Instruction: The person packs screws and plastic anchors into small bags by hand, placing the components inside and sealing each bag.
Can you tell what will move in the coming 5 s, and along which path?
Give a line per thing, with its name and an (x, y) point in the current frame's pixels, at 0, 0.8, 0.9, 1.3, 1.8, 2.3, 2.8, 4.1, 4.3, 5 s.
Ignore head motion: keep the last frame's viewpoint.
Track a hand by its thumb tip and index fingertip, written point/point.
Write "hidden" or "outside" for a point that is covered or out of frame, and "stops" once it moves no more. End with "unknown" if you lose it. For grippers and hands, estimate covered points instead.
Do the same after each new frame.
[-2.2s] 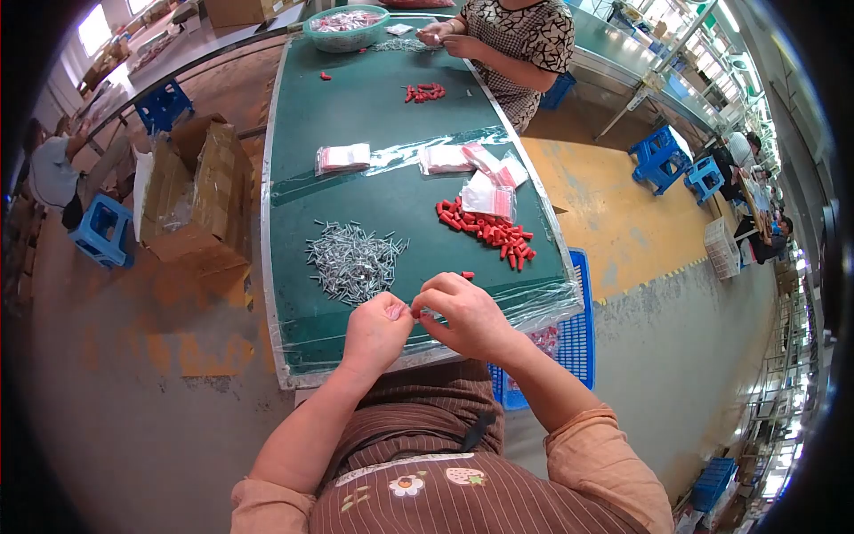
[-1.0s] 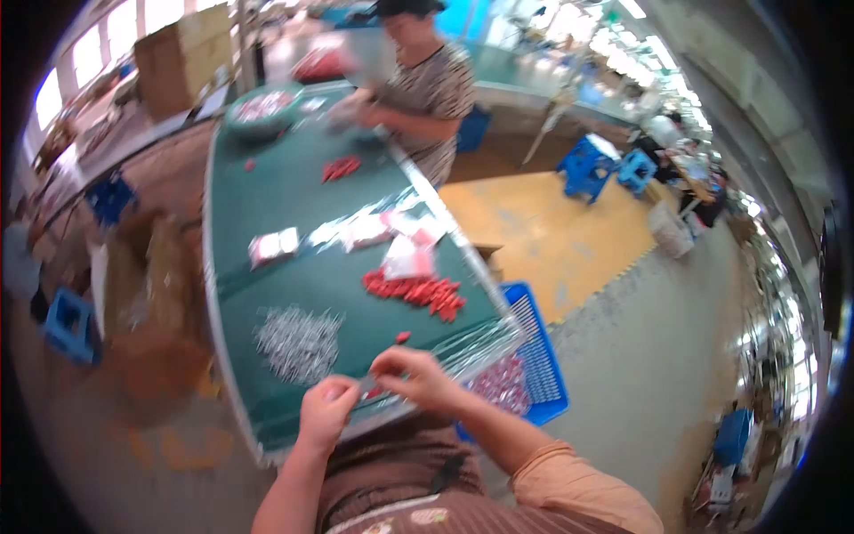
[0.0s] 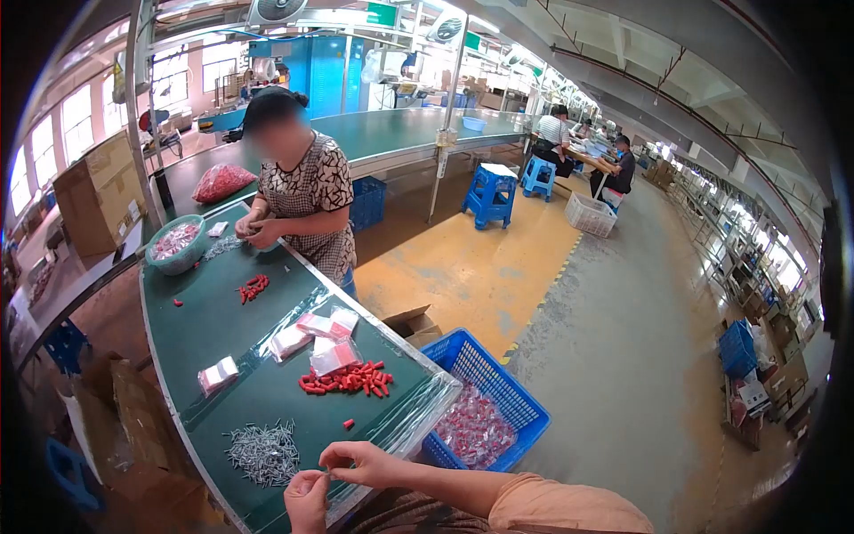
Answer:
small clear zip bag: (328, 475) (455, 390) hidden hidden hidden hidden hidden hidden hidden hidden
small clear zip bag: hidden hidden hidden (321, 482) (322, 486) (322, 492) (320, 490) (324, 490) (323, 489) (302, 490)
bunch of empty zip bags: hidden (327, 509) (326, 508) (322, 503) (327, 522) (329, 518) (313, 517) (315, 503) (309, 506) (310, 509)
left hand: (322, 475)/(325, 475) (318, 478)/(321, 474) (317, 474)/(323, 476) (313, 473)/(326, 484) (316, 484)/(332, 498) (309, 481)/(325, 491) (302, 484)/(311, 480) (326, 494)/(322, 496) (323, 495)/(322, 497) (316, 496)/(314, 498)
right hand: (333, 473)/(326, 466) (463, 389)/(459, 380) (435, 407)/(429, 399) (329, 488)/(322, 474) (323, 473)/(322, 475) (313, 476)/(313, 480) (327, 485)/(327, 482) (330, 489)/(332, 487) (326, 489)/(328, 486) (322, 493)/(327, 489)

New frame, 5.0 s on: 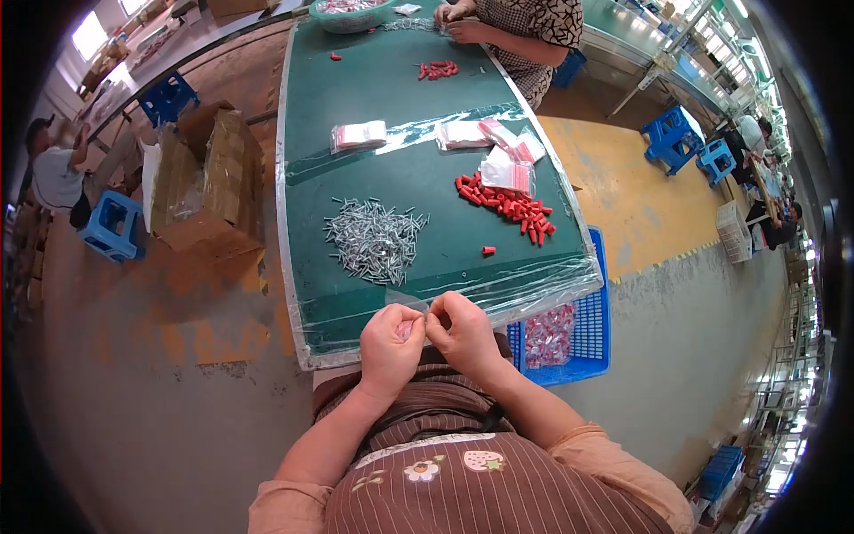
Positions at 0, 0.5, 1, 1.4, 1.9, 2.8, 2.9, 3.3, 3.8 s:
small clear zip bag: (407, 303) (414, 309) (410, 314) (404, 317) (405, 298) (416, 285) (419, 281) (413, 273) (415, 287)
bunch of empty zip bags: (403, 330) (389, 328) (371, 322) (363, 322) (370, 306) (391, 287) (386, 283) (372, 315) (374, 291)
pinch of silver screws: hidden hidden (404, 248) (415, 260) (420, 240) (419, 277) hidden hidden hidden
left hand: (420, 318)/(416, 318) (406, 316)/(405, 315) (390, 318)/(387, 315) (382, 320)/(379, 320) (385, 302)/(380, 304) (403, 285)/(400, 287) (398, 283)/(397, 286) (394, 280)/(389, 286) (396, 292)/(394, 298)
right hand: (429, 318)/(438, 315) (422, 329)/(428, 324) (407, 255)/(407, 239) (413, 244)/(412, 240) (421, 237)/(420, 235) (431, 280)/(426, 272) (457, 257)/(452, 248) (485, 256)/(481, 250) (545, 234)/(544, 230)

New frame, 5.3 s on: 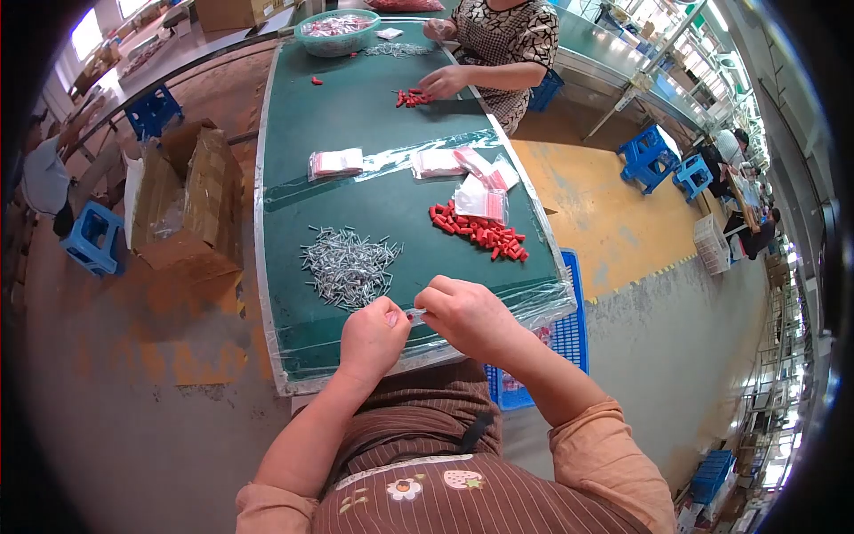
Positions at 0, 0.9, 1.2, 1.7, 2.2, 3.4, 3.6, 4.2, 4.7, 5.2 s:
small clear zip bag: (416, 316) (420, 326) (425, 322) (429, 328) (534, 342) hidden hidden hidden hidden hidden
small clear zip bag: hidden hidden hidden hidden hidden (416, 340) (419, 317) (423, 353) (404, 319) (406, 330)
bunch of empty zip bags: (391, 319) (384, 325) (382, 325) (392, 332) (409, 363) (398, 369) (388, 371) (381, 341) (385, 338) (390, 357)
left hand: (402, 312)/(396, 319) (411, 325)/(411, 325) (413, 322)/(413, 321) (421, 327)/(423, 326) (431, 329)/(434, 323) (419, 326)/(418, 344) (409, 334)/(409, 355) (409, 343)/(410, 343) (409, 338)/(405, 339) (406, 345)/(401, 347)
right hand: (433, 318)/(433, 313) (433, 325)/(436, 316) (440, 318)/(440, 308) (437, 326)/(436, 313) (543, 340)/(543, 332) (419, 331)/(418, 328) (437, 314)/(435, 315) (432, 343)/(435, 337) (419, 336)/(425, 331) (419, 336)/(425, 335)

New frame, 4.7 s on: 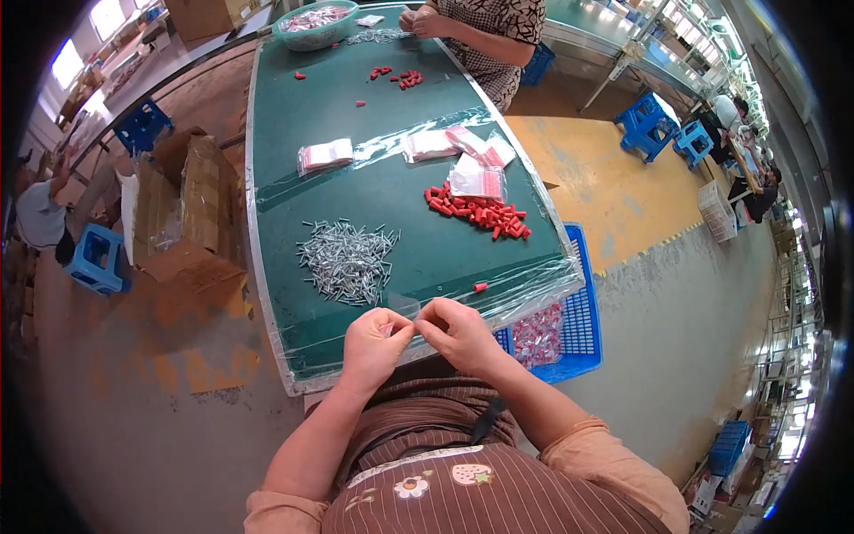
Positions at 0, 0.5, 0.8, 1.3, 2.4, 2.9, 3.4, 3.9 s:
small clear zip bag: (404, 308) (408, 320) (409, 320) (383, 328) (359, 337) (369, 324) (373, 310) (388, 308)
bunch of empty zip bags: (387, 330) (392, 350) (381, 342) (351, 340) (325, 352) (335, 341) (363, 314) (358, 310)
pinch of silver screws: hidden hidden hidden (385, 269) (391, 261) (401, 277) (364, 292) hidden
left hand: (412, 328)/(408, 329) (408, 336)/(403, 339) (396, 329)/(394, 329) (362, 333)/(365, 333) (339, 342)/(337, 341) (350, 332)/(348, 334) (377, 314)/(373, 312) (372, 309)/(369, 309)
right hand: (421, 325)/(427, 320) (422, 325)/(428, 324) (408, 340)/(414, 337) (399, 273)/(395, 271) (404, 266)/(405, 261) (410, 278)/(409, 276) (380, 317)/(381, 309) (441, 294)/(435, 280)

